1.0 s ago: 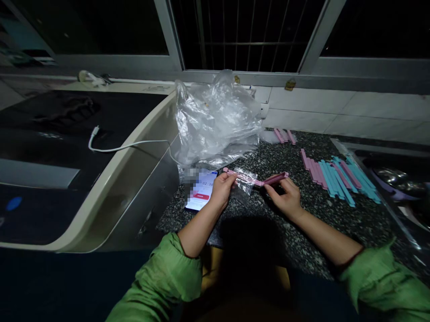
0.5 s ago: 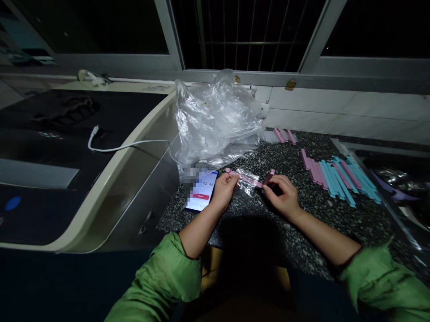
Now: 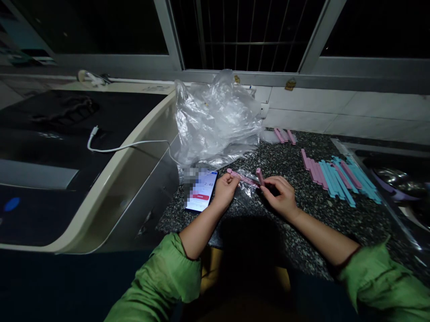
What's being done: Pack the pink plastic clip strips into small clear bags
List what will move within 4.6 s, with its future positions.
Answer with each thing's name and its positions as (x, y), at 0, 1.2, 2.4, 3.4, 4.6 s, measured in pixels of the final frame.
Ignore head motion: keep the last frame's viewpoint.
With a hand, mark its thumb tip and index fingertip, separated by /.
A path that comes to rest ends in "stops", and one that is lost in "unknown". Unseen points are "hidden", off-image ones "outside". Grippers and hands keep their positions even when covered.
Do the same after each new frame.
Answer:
small folded clear bag: (247, 183) (247, 189) (245, 192) (245, 192) (248, 194)
right hand: (263, 187)/(262, 183) (257, 188)/(256, 186) (257, 189)/(254, 187) (256, 191)/(254, 188) (256, 190)/(257, 190)

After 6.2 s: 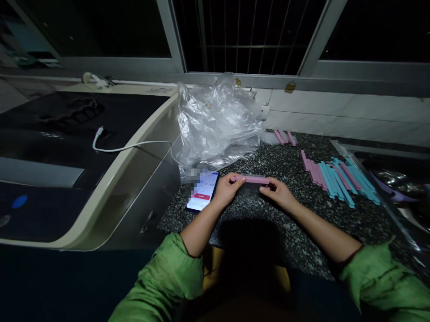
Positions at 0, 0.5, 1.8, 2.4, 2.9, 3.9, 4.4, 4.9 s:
pink plastic clip strip: (255, 180) (254, 179) (265, 165) (283, 143) (291, 137) stops
small folded clear bag: (252, 191) (252, 190) (265, 177) (274, 142) (283, 135) (273, 138) stops
left hand: (247, 178)/(244, 181) (245, 177)/(243, 180) (257, 172)/(257, 174) (275, 156)/(267, 140) unknown
right hand: (258, 189)/(257, 184) (257, 190)/(259, 192) (275, 173)/(277, 173) (287, 154)/(288, 155) (290, 145)/(293, 147) (293, 142)/(298, 143) (288, 146)/(290, 147) (251, 129)/(251, 124)

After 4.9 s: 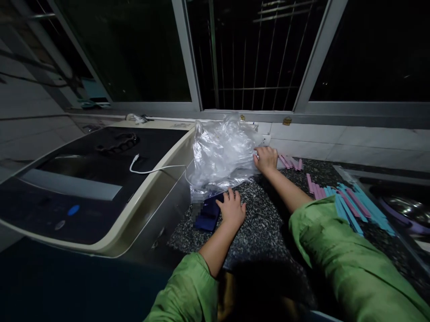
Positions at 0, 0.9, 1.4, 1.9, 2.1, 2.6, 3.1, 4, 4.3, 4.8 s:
clear plastic bag: hidden (260, 168) (266, 177) (284, 212) (276, 225) (280, 242) (282, 240) (279, 242) stops
left hand: (244, 203)/(237, 191) (266, 154)/(263, 149) (236, 148)/(233, 146) (259, 186)/(261, 182) (285, 264)/(289, 230) (278, 287)/(287, 276) (283, 283)/(288, 281) (244, 267)/(263, 251) (242, 270)/(258, 252) (250, 251)/(254, 245)
right hand: (254, 155)/(254, 151) (266, 162)/(266, 164) (295, 198)/(290, 197) (319, 240)/(311, 237) (330, 271)/(320, 267) (346, 272)/(339, 264) (338, 259)/(347, 269) (316, 249)/(306, 239) (316, 250)/(308, 240) (320, 243)/(320, 246)

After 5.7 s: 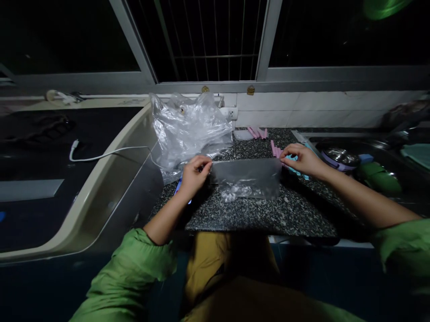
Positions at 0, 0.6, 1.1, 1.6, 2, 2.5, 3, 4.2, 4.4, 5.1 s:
clear plastic bag: (247, 177) (236, 183) (241, 199) (241, 198) (241, 199) (241, 199) (240, 199) (257, 188) (259, 188) (246, 183)
left hand: (211, 163)/(212, 165) (229, 222)/(234, 218) (255, 244)/(254, 245) (221, 205)/(229, 199) (222, 199)/(225, 196) (225, 202)/(227, 193) (226, 199)/(227, 191) (230, 185)/(229, 180) (238, 188)/(235, 178) (221, 179)/(223, 179)
right hand: (280, 158)/(281, 161) (270, 172)/(269, 174) (262, 175)/(262, 178) (257, 172)/(256, 175) (264, 189)/(260, 188) (260, 198)/(258, 196) (259, 196)/(257, 193) (267, 169)/(266, 171) (269, 167)/(267, 168) (267, 166)/(264, 167)

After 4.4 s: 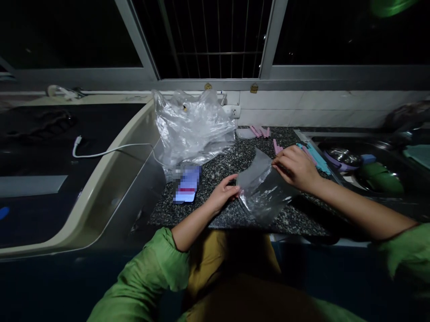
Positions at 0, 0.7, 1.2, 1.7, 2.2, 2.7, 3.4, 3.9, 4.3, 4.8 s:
clear plastic bag: (262, 186) (249, 181) (243, 200) (244, 203) (243, 203) (239, 206) (236, 208) (235, 211) (239, 206) (238, 204)
left hand: (241, 186)/(238, 176) (225, 177)/(226, 177) (226, 221)/(232, 218) (233, 234)/(239, 211) (234, 231)/(238, 216) (239, 232)/(239, 230) (226, 192)/(224, 180) (247, 191)/(249, 182) (244, 185)/(242, 188) (240, 184)/(241, 186)
right hand: (273, 165)/(271, 167) (271, 164)/(268, 166) (274, 208)/(268, 209) (267, 206)/(262, 202) (268, 213)/(264, 211) (266, 209)/(262, 210) (260, 195)/(255, 197) (260, 195)/(253, 196) (260, 180)/(254, 177) (248, 183)/(250, 186)

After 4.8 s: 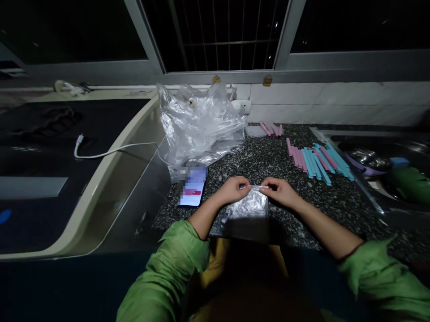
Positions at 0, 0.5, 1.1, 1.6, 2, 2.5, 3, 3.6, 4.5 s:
clear plastic bag: (247, 210) (252, 204) (252, 190) (251, 190) (252, 192) (249, 192) (251, 192) (248, 186) (251, 183)
left hand: (250, 188)/(250, 191) (243, 179)/(244, 182) (243, 176)/(240, 181) (249, 179)/(248, 179) (252, 182)/(250, 182) (247, 177)/(246, 180) (250, 177)/(246, 181) (247, 171)/(244, 177) (245, 180)/(244, 178)
right hand: (259, 189)/(261, 191) (265, 182)/(266, 186) (262, 188)/(262, 188) (262, 186)/(263, 186) (268, 179)/(270, 182) (266, 175)/(267, 177) (293, 142)/(295, 145) (280, 142)/(284, 144) (266, 182)/(267, 182)

